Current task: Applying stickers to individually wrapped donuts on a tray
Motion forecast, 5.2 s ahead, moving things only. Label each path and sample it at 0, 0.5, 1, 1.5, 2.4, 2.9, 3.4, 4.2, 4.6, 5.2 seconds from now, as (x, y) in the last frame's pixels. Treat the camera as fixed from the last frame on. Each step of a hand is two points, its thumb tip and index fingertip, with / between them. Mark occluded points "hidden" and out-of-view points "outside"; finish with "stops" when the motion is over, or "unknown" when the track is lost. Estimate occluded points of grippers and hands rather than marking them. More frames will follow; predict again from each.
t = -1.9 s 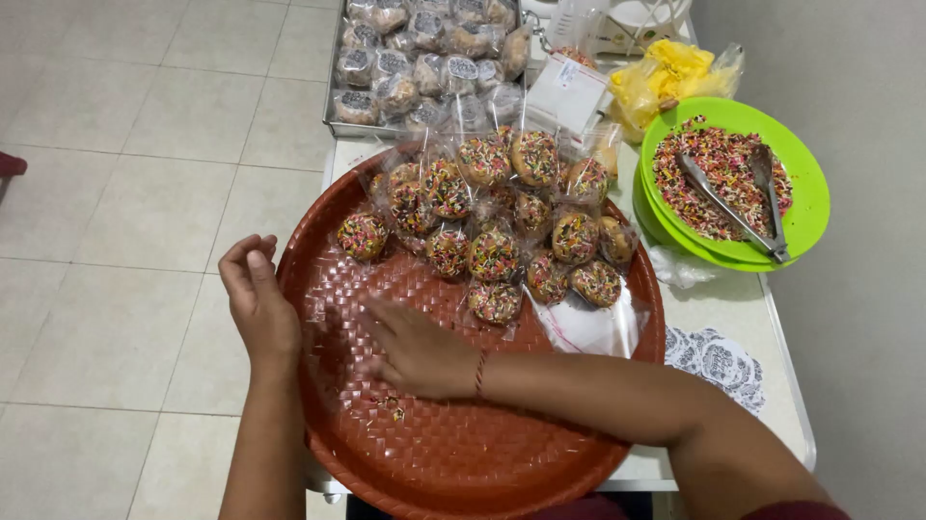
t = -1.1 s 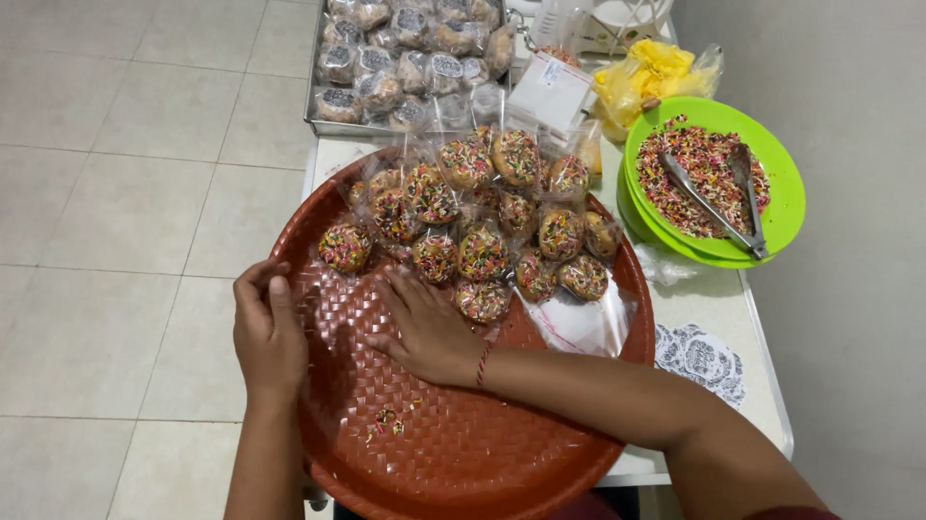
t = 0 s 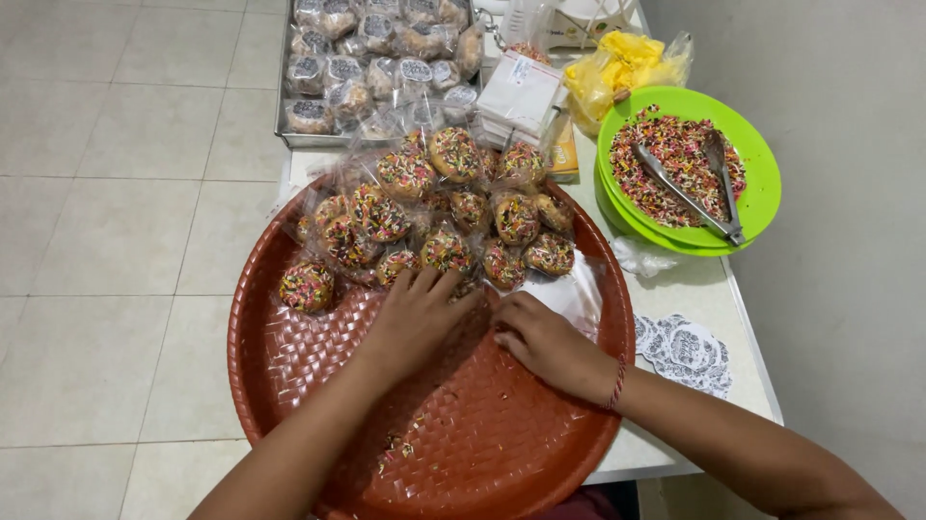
left hand: (450, 313)/(476, 285) (452, 293)/(458, 271) (446, 293)/(455, 272) (455, 323)/(457, 289) (418, 268)/(411, 273) stops
right hand: (501, 341)/(495, 320) (454, 385)/(456, 325) (435, 459)/(400, 416) (474, 457)/(439, 379) (391, 438)/(395, 413) (469, 503)/(454, 483) (516, 367)/(518, 359) (522, 428)/(485, 398) (519, 357)/(489, 316) (447, 484)/(396, 473)

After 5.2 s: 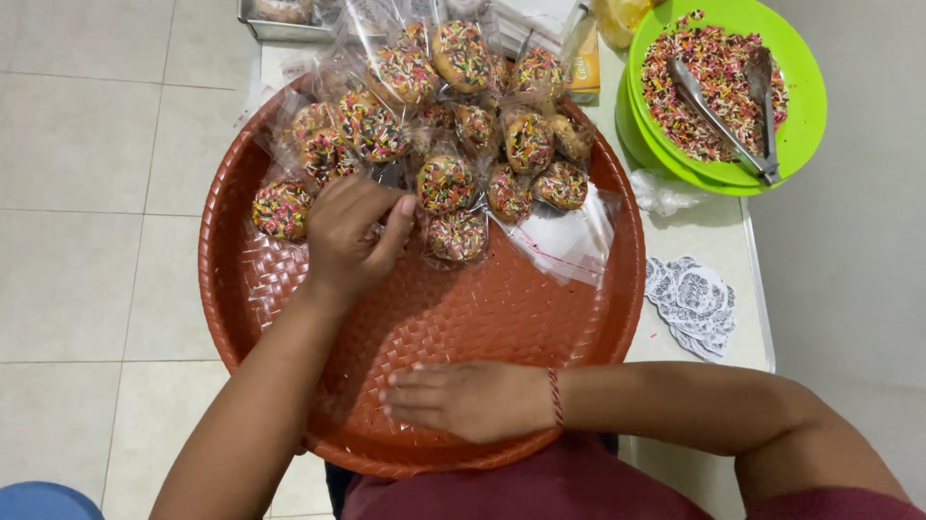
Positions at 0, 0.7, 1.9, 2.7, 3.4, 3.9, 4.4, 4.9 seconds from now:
small pile of loose sprinkles: hidden hidden (480, 403) (506, 391) stops
left hand: (409, 196)/(406, 206) (415, 199)/(411, 209) (423, 210)/(418, 217) stops
right hand: (440, 422)/(388, 410) (443, 420)/(415, 407) (489, 386)/(442, 373) (535, 373)/(515, 363) (610, 337)/(597, 323) (592, 333)/(564, 285) (539, 336)/(526, 314) (528, 301)/(496, 265)

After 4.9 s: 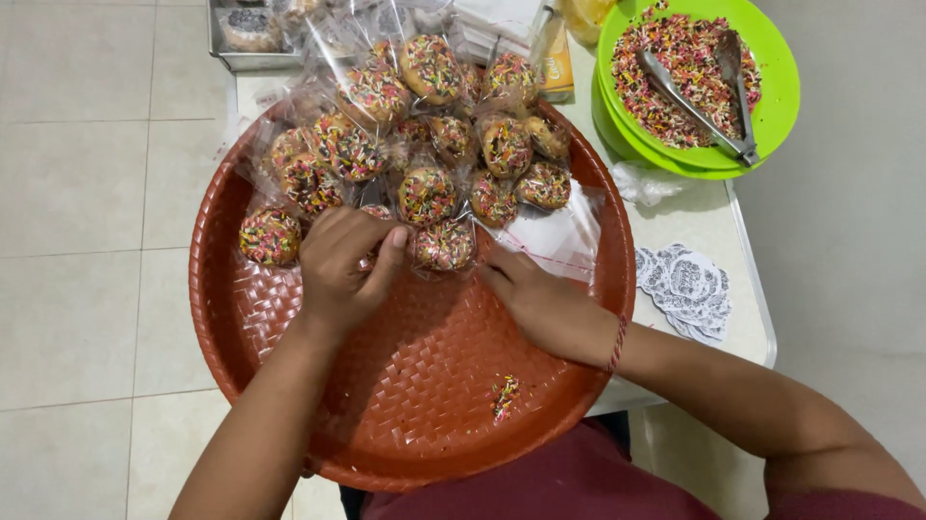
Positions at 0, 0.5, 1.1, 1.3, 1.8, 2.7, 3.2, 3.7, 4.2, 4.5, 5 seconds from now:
small pile of loose sprinkles: (505, 394) (505, 394) (504, 413) hidden hidden hidden (531, 425) (570, 257) hidden hidden hidden
right hand: (521, 303)/(487, 271) (554, 378)/(519, 357) (539, 414)/(500, 408) (530, 409)/(490, 412) (542, 409)/(514, 411) (552, 431)/(514, 429) (529, 426)/(527, 429) (583, 238)/(560, 244) (682, 85)/(678, 78) (696, 60)/(700, 56) (606, 192)/(592, 178)

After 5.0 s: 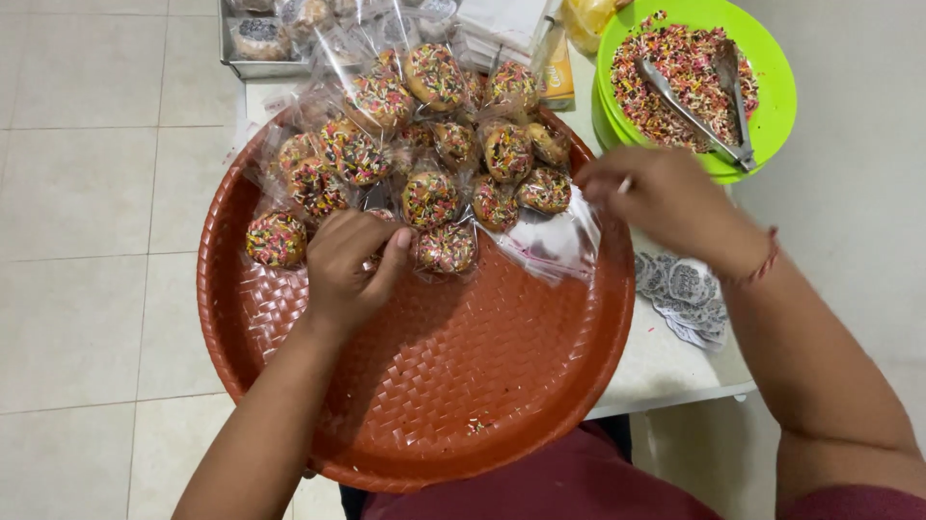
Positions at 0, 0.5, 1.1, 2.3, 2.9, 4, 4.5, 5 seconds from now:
right hand: (604, 196)/(590, 183) (546, 421)/(527, 409) (539, 386)/(502, 392) (558, 392)/(509, 378) (581, 416)/(536, 408) (561, 426)/(525, 398) (552, 431)/(546, 427) (575, 424)/(562, 418)

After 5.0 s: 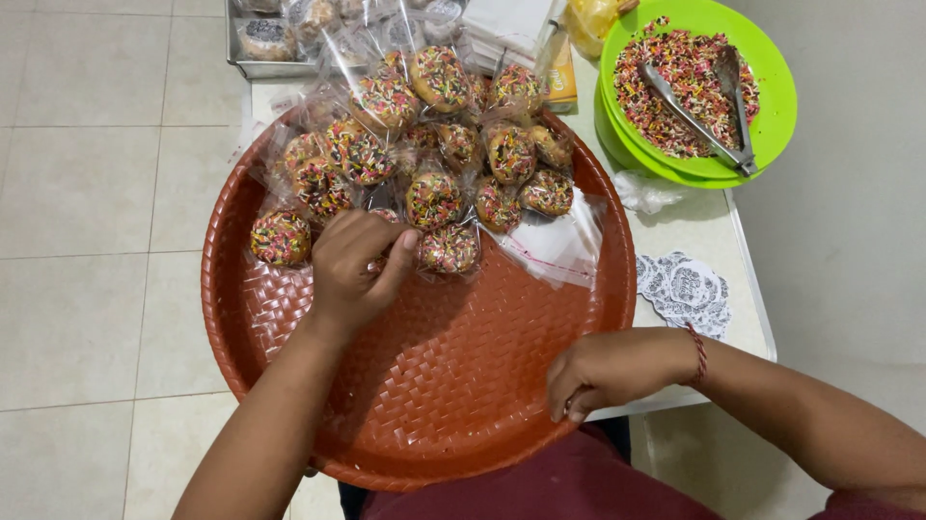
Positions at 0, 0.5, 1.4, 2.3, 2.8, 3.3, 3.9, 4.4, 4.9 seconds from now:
right hand: (575, 426)/(562, 421) (590, 374)/(587, 376) (696, 94)/(692, 83) (604, 184)/(595, 176) (514, 266)/(487, 238) (531, 269)/(505, 258) (523, 285)/(507, 273) (531, 268)/(532, 262) (685, 86)/(675, 77)

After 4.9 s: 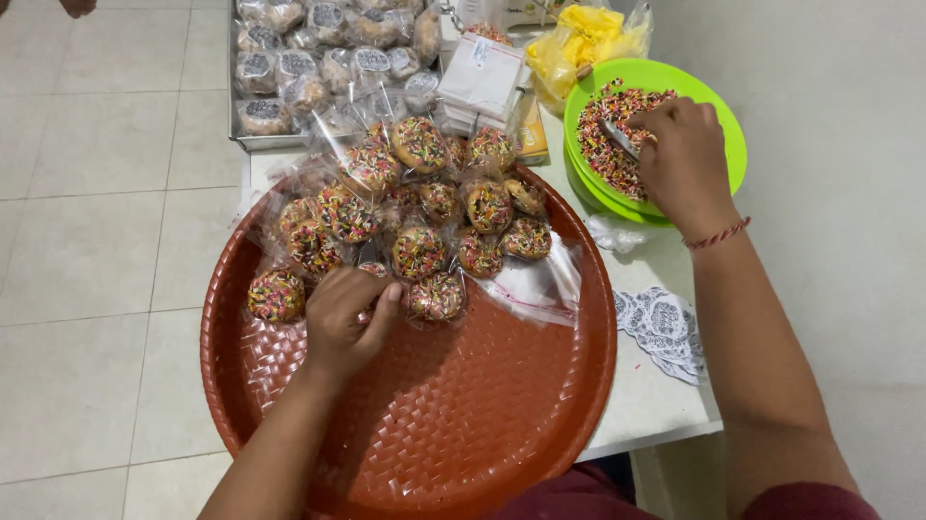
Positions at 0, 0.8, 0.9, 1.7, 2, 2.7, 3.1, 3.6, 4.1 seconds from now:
stack of clear plastic bags: (532, 286) (532, 286) (532, 286) (528, 276) (538, 264) (522, 277) (477, 341) (407, 279) (392, 267)
left hand: (397, 283)/(394, 291) (399, 284)/(395, 293) (397, 285)/(393, 292) (399, 285)/(394, 292) (399, 284)/(396, 291) (409, 288)/(404, 283) (475, 377)/(479, 308) (403, 300)/(399, 276) (393, 284)/(385, 254)
right hand: (642, 138)/(633, 131) (526, 273)/(526, 265) (579, 209)/(584, 203) (504, 308)/(521, 275) (525, 283)/(520, 267) (544, 289)/(537, 276) (516, 332)/(489, 319) (522, 270)/(515, 250) (499, 288)/(512, 269)

